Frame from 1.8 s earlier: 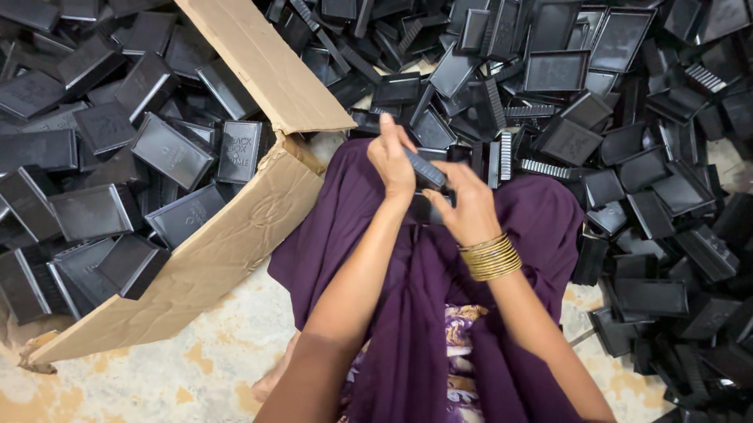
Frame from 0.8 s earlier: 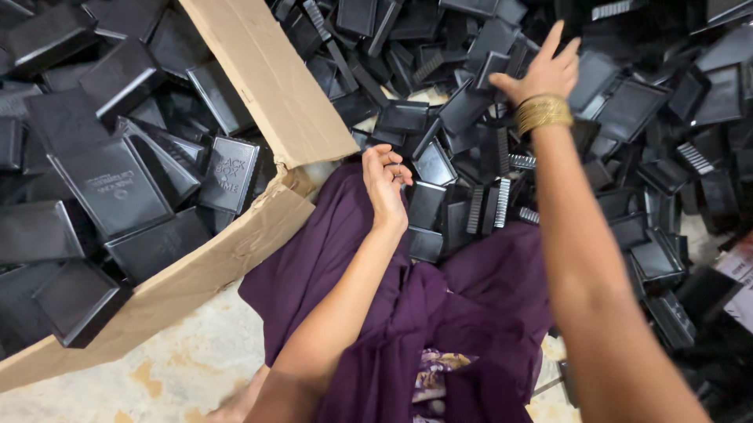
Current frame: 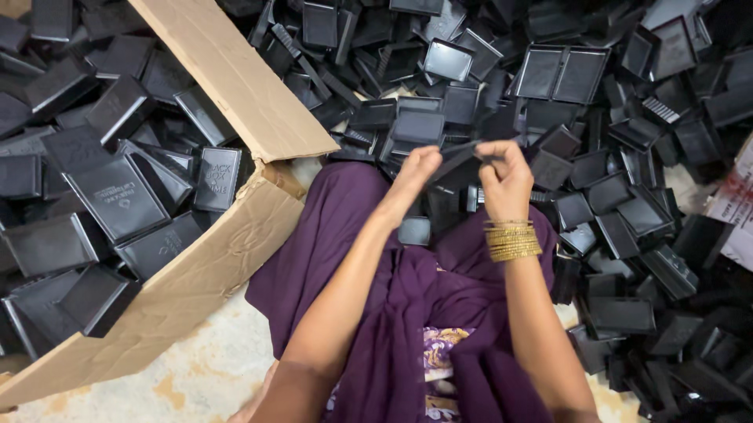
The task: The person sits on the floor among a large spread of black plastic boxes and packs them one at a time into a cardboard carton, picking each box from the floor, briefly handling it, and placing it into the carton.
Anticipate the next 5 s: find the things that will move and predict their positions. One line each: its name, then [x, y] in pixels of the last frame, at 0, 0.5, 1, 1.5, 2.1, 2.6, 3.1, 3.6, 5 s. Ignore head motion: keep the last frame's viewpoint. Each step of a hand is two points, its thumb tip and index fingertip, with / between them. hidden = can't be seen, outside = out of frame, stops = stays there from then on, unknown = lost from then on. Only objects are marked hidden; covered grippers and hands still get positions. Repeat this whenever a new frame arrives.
black plastic box: [456, 162] [400, 150] [410, 162] [427, 165] [412, 169] [401, 193] [409, 129] [125, 192] [125, 192]
black plastic box: hidden hidden hidden hidden hidden hidden hidden [427, 121] [451, 186]
left hand: [437, 162]/[439, 152] [378, 135]/[404, 121] [391, 138]/[414, 130] [406, 143]/[426, 135] [382, 140]/[412, 136] [367, 144]/[388, 174] [338, 146]/[366, 134] [344, 142]/[368, 138] [428, 165]/[441, 147]
right hand: [484, 163]/[483, 149] [488, 208]/[504, 194] [470, 199]/[498, 190] [420, 185]/[450, 149] [421, 193]/[436, 167] [406, 213]/[413, 190] [409, 166]/[413, 145] [438, 135]/[437, 117] [477, 206]/[495, 184]

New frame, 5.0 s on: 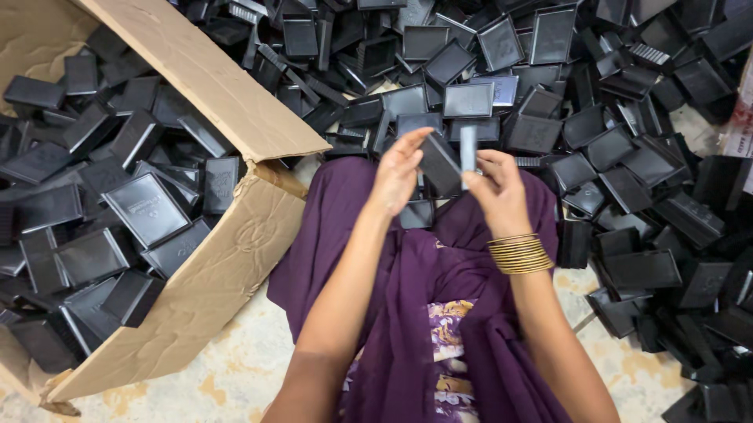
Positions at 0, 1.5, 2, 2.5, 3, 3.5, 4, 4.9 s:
black plastic box: [440, 163] [427, 177] [376, 125] [94, 263] stops
black plastic box: [468, 100] [468, 100] [468, 100] [464, 100] [425, 122] [426, 138] [424, 143] [414, 159]
left hand: [415, 147]/[426, 129] [391, 140]/[409, 153] [335, 150]/[366, 137] [359, 142]/[375, 137] [408, 138]/[418, 134] [421, 141]/[417, 122] [399, 134]/[405, 113] [381, 132]/[397, 115]
right hand: [467, 178]/[483, 155] [431, 194]/[436, 171] [380, 157]/[387, 127] [463, 117]/[474, 61] [446, 119]/[456, 106] [446, 150]/[451, 147] [457, 144]/[452, 136] [407, 186]/[422, 141]

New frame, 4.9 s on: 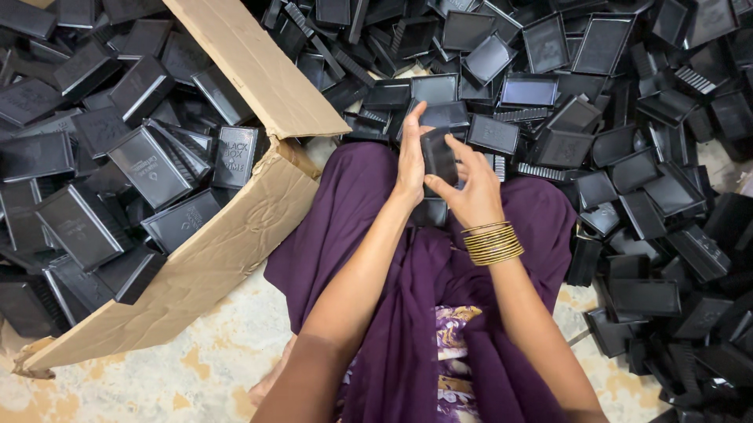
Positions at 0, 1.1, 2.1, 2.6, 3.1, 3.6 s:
black plastic box: [439, 155] [279, 127] [130, 177] hidden hidden hidden
black plastic box: [493, 134] [493, 134] [485, 132] [459, 152] [450, 165] [442, 163]
left hand: [409, 120]/[425, 104] [357, 135]/[381, 122] [402, 120]/[414, 119] [435, 146]/[444, 142] [405, 142]/[423, 132] [384, 134]/[416, 140]
right hand: [429, 182]/[451, 137] [370, 147]/[375, 116] [481, 151]/[501, 125] [435, 166]/[471, 139] [436, 167]/[462, 152] [407, 176]/[436, 163]

